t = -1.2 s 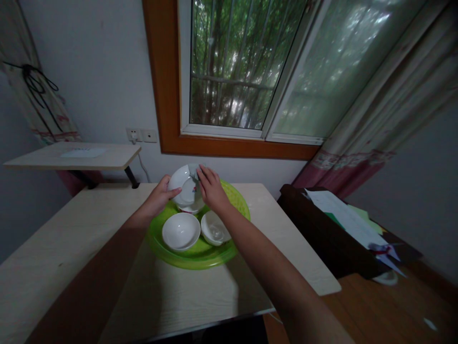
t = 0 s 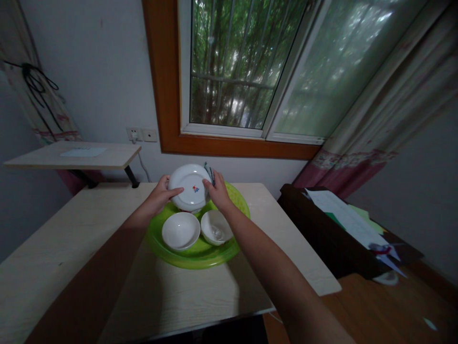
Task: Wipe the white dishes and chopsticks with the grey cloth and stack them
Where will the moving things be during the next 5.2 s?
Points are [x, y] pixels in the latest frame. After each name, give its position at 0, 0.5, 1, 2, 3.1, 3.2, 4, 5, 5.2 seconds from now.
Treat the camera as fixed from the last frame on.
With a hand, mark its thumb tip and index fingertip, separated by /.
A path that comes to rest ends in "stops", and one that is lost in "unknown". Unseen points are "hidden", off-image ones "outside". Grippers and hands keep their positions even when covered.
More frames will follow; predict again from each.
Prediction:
grey cloth: [210, 175] [204, 173] [199, 177] [187, 179] [210, 178] [209, 178] [208, 179] [202, 183] [198, 182]
right hand: [205, 180]/[208, 168] [205, 179]/[204, 165] [205, 183]/[198, 171] [191, 190]/[184, 175] [203, 185]/[207, 171] [204, 184]/[207, 171] [205, 187]/[205, 170] [204, 192]/[201, 172] [201, 193]/[196, 174]

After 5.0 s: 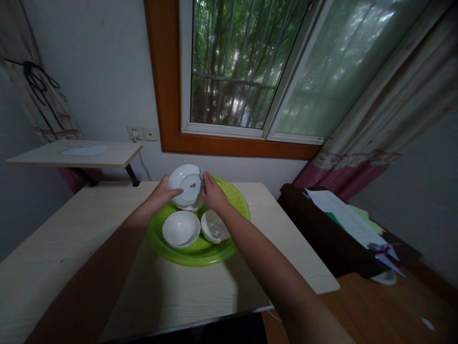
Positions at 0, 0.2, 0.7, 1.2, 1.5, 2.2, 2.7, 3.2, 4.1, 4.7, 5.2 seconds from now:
grey cloth: [202, 182] [198, 181] [196, 181] [186, 182] [192, 186] [193, 182] [181, 183] [194, 190] [188, 195] [191, 196] [180, 197]
right hand: [204, 191]/[201, 171] [201, 192]/[197, 173] [201, 192]/[194, 173] [194, 198]/[183, 186] [198, 196]/[191, 192] [200, 193]/[194, 182] [192, 200]/[182, 189] [196, 195]/[197, 196] [199, 200]/[189, 199] [200, 200]/[194, 201] [196, 202]/[181, 202]

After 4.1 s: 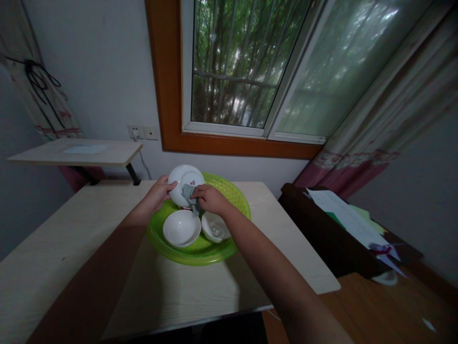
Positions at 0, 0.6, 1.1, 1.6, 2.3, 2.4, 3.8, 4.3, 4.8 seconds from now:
grey cloth: [189, 194] [191, 195] [180, 196] [185, 197] [190, 199] [200, 190] [193, 186] [183, 195] [204, 188]
left hand: [179, 183]/[175, 181] [179, 182]/[175, 181] [179, 182]/[175, 182] [177, 182]/[173, 181] [169, 178]/[167, 177] [167, 178]/[166, 175] [166, 177]/[169, 172] [167, 177]/[169, 174] [165, 177]/[166, 172]

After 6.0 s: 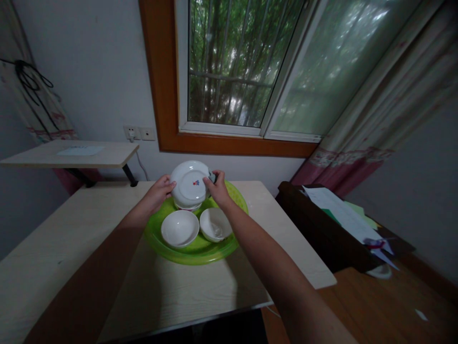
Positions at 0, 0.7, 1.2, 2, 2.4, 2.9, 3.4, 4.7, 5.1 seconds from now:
grey cloth: [213, 178] [206, 177] [203, 176] [195, 175] [200, 180] [199, 178] [195, 181] [198, 174] [193, 187]
left hand: [178, 183]/[175, 181] [182, 189]/[174, 177] [180, 186]/[176, 170] stops
right hand: [205, 178]/[213, 173] [201, 182]/[204, 174] [200, 182]/[201, 172] [201, 185]/[192, 172] [204, 183]/[199, 172] [204, 183]/[198, 170] [200, 184]/[193, 173] [184, 197]/[175, 183] [191, 184]/[189, 170]

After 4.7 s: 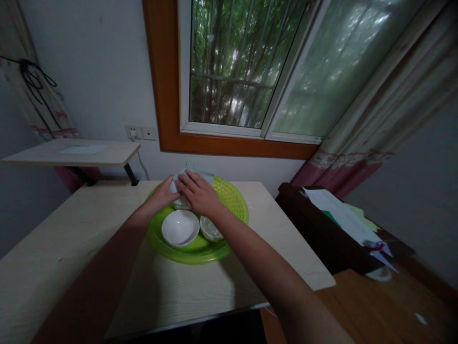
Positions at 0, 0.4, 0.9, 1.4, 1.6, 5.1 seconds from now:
grey cloth: [199, 174] [194, 187] [204, 177] [202, 187] stops
right hand: [184, 197]/[176, 183] [192, 184]/[189, 170] [183, 194]/[178, 180] [203, 179]/[202, 170] [202, 180]/[200, 170] [201, 183]/[195, 180]

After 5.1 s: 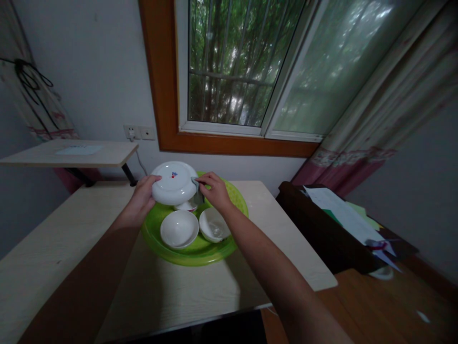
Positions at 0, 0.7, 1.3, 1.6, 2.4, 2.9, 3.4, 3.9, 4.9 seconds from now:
grey cloth: [198, 187] [189, 186] [178, 184] [188, 183] [178, 182] [193, 174] [178, 186] [194, 183] [192, 192]
right hand: [200, 183]/[194, 180] [193, 192]/[187, 189] [183, 202]/[174, 189] [187, 192]/[181, 179] [185, 202]/[177, 192] [193, 186]/[189, 178] [186, 199]/[179, 194] [194, 186]/[192, 184] [196, 184]/[195, 171]

